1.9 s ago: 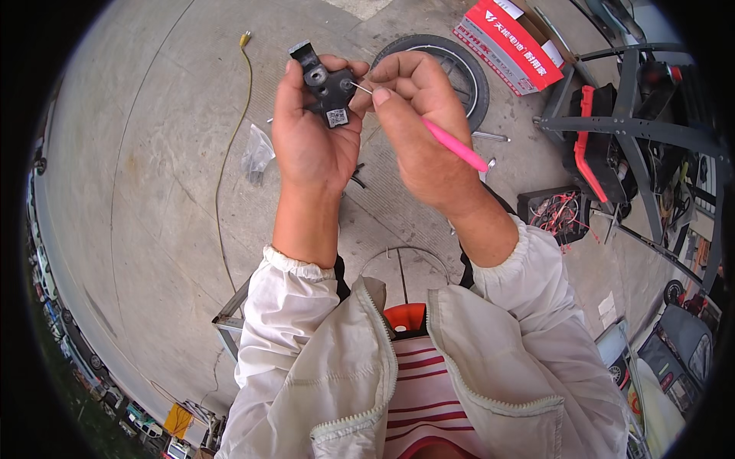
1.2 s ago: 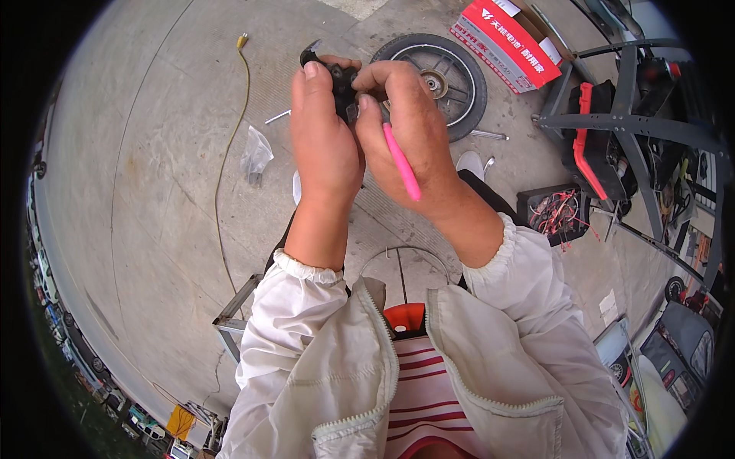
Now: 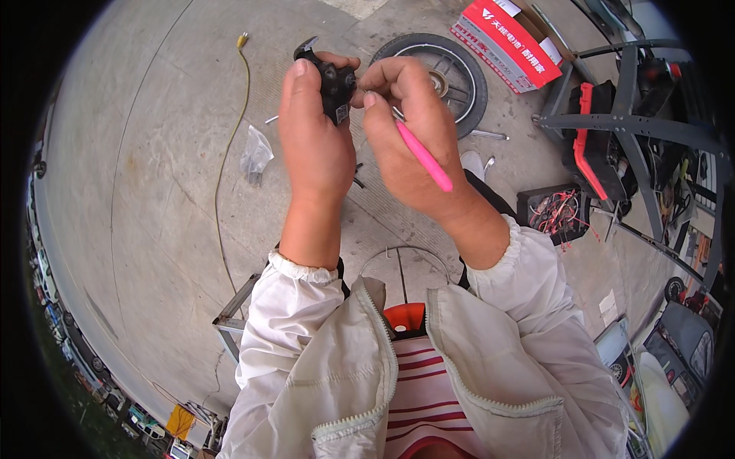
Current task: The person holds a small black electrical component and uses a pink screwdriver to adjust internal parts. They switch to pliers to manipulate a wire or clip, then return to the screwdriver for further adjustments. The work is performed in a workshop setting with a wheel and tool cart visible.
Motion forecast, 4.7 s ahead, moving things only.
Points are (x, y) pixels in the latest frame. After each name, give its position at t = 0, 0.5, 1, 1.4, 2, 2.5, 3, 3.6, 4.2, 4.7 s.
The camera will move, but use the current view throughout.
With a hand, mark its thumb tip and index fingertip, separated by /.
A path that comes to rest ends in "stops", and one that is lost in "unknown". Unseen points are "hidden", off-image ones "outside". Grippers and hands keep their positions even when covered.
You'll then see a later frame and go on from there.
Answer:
small black component with QR label: (334, 86) (345, 75) (324, 88) (324, 88) (367, 62) (332, 91) (345, 90) (362, 98) (334, 94) (335, 95)
pink-handled screwdriver: (418, 149) (392, 159) (442, 127) (443, 128) (431, 124) (447, 121) (442, 121) (437, 117) (451, 114) (440, 117)
left hand: (296, 65)/(344, 65) (319, 62)/(354, 66) (281, 69)/(330, 64) (284, 65)/(334, 62) (356, 64)/(368, 80) (299, 62)/(343, 66) (324, 58)/(357, 75) (359, 71)/(378, 88) (308, 62)/(345, 73) (314, 60)/(351, 76)
right hand: (369, 104)/(373, 83) (370, 106)/(368, 87) (373, 97)/(369, 80) (374, 94)/(371, 80) (383, 102)/(384, 88) (381, 97)/(377, 84) (381, 101)/(378, 89) (384, 114)/(381, 105) (386, 98)/(380, 81) (381, 101)/(377, 88)

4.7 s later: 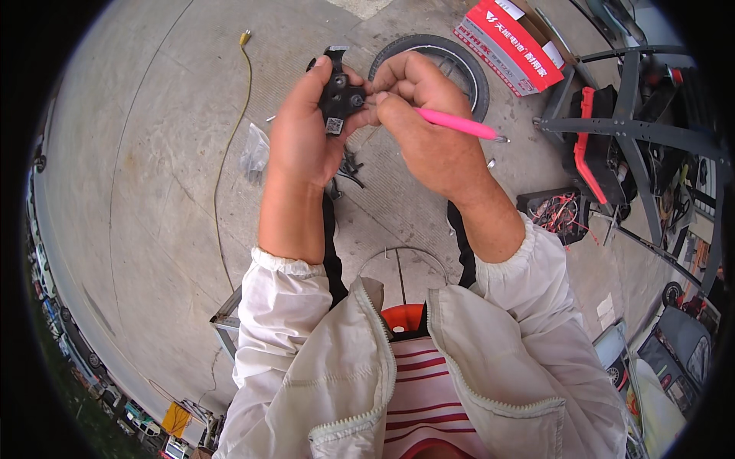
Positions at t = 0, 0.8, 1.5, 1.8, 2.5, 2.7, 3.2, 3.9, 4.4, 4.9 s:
small black component with QR label: (339, 95) (353, 101) (334, 90) (336, 92) (374, 109) (378, 111) (376, 111) (350, 104) (340, 96) (339, 90)
pink-handled screwdriver: (443, 119) (448, 107) (443, 127) (441, 125) (457, 97) (458, 96) (452, 92) (442, 107) (464, 104) (409, 131)
left hand: (319, 60)/(355, 76) (340, 67)/(368, 86) (299, 68)/(339, 67) (301, 62)/(343, 67) (370, 74)/(390, 96) (377, 78)/(394, 103) (369, 77)/(397, 101) (329, 77)/(356, 85) (312, 71)/(345, 76) (301, 67)/(347, 66)
right hand: (384, 102)/(381, 89) (390, 103)/(383, 96) (378, 92)/(376, 77) (378, 99)/(375, 82) (399, 107)/(393, 112) (404, 108)/(396, 116) (399, 108)/(392, 114) (385, 104)/(378, 101) (395, 88)/(379, 84) (364, 98)/(374, 78)

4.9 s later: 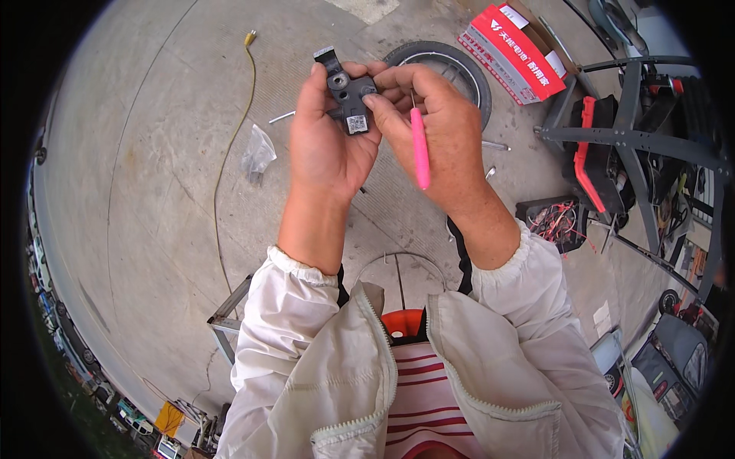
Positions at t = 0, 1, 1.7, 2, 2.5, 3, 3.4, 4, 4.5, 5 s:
small black component with QR label: (349, 94) (345, 94) (326, 100) (324, 102) (310, 99) (333, 97) (343, 86) (353, 70) (375, 70) (377, 71)
pink-handled screwdriver: (418, 138) (437, 131) (421, 145) (416, 148) (396, 156) (399, 153) (432, 133) (464, 116) (480, 107) (498, 97)
left hand: (312, 69)/(358, 70) (313, 73)/(352, 70) (290, 80)/(325, 69) (290, 77)/(322, 75) (274, 77)/(306, 70) (297, 76)/(342, 67) (337, 82)/(356, 54) (366, 78)/(376, 65) (386, 85)/(393, 68) (388, 88)/(375, 48)
right hand: (375, 103)/(385, 84) (386, 105)/(388, 89) (376, 108)/(379, 80) (371, 116)/(376, 77) (376, 125)/(371, 99) (378, 122)/(385, 107) (390, 106)/(402, 95) (409, 79)/(410, 78) (426, 67)/(419, 69) (444, 68)/(436, 63)

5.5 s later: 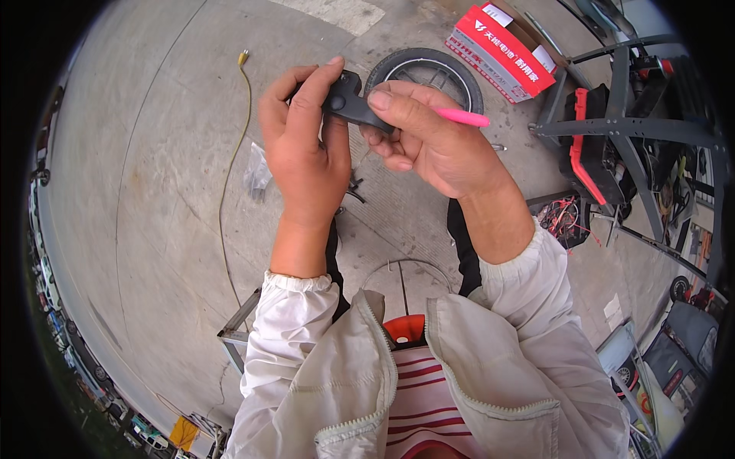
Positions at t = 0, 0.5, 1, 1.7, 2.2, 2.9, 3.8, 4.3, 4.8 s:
small black component with QR label: (349, 101) (329, 91) (336, 113) (346, 119) (335, 112) (357, 88) (357, 90) (339, 89) (334, 95)
pink-handled screwdriver: (454, 116) (410, 140) (427, 136) (430, 146) (424, 146) (429, 137) (441, 112) (423, 124) (432, 121)
left hand: (331, 103)/(331, 62) (311, 84)/(337, 74) (315, 102)/(343, 89) (334, 102)/(358, 98) (321, 96)/(334, 86) (342, 108)/(334, 63) (386, 124)/(329, 61) (331, 89)/(368, 83) (318, 89)/(354, 79)
right hand: (381, 92)/(369, 119) (351, 119)/(360, 114) (358, 114)/(355, 95) (371, 105)/(365, 99) (357, 115)/(364, 101) (379, 96)/(387, 89) (375, 92)/(366, 104) (363, 100)/(363, 99) (379, 90)/(374, 83)

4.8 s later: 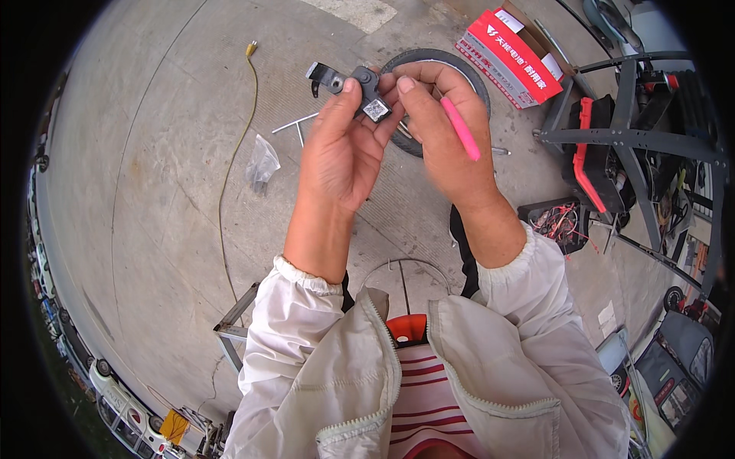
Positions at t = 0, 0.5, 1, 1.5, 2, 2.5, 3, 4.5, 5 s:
pink-handled screwdriver: (456, 122) (479, 130) (487, 141) (394, 119) (450, 88) (448, 90) (403, 124) (430, 104) (430, 102)
left hand: (343, 80)/(377, 74) (343, 91)/(388, 77) (339, 93)/(383, 76) (311, 86)/(358, 62) (355, 79)/(383, 70) (379, 91)/(381, 87) (384, 99)/(385, 98) (384, 97)/(385, 91) (383, 96)/(385, 88)
right hand: (407, 87)/(400, 79) (446, 70)/(412, 44) (503, 99)/(441, 34) (386, 116)/(384, 91) (411, 86)/(413, 80) (404, 95)/(408, 90) (396, 101)/(409, 89) (412, 101)/(404, 87) (406, 102)/(402, 86)

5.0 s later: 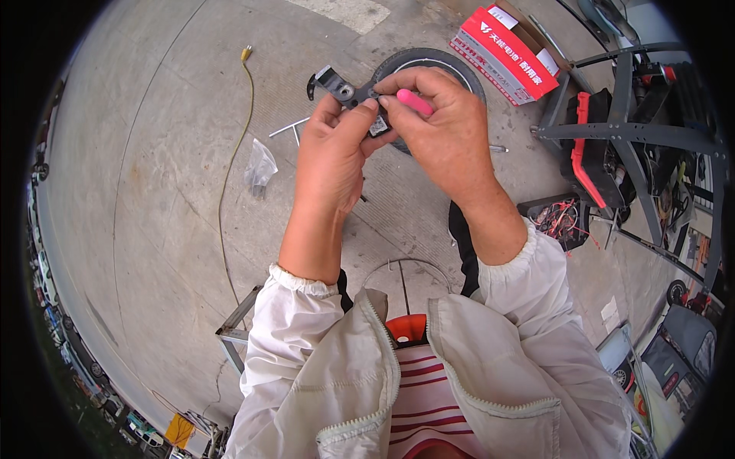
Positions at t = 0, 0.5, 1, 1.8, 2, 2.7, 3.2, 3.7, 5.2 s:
small black component with QR label: (356, 96) (352, 92) (352, 94) (340, 96) (328, 91) (335, 89) (281, 95) (312, 92) (232, 175)
pink-handled screwdriver: (417, 103) (402, 134) (391, 145) (387, 146) (404, 142) (461, 97) (456, 68) (348, 130) hidden
left hand: (370, 99)/(372, 91) (367, 101)/(366, 91) (370, 102)/(366, 95) (354, 97)/(359, 93) (327, 89)/(340, 84) (331, 84)/(347, 83) (272, 86)/(288, 81) (295, 86)/(321, 77) (222, 160)/(232, 161)
right hand: (394, 104)/(388, 88) (388, 103)/(390, 89) (384, 105)/(387, 91) (385, 109)/(382, 92) (389, 116)/(389, 92) (424, 91)/(424, 87) (462, 73)/(426, 73) (366, 151)/(370, 155) unknown

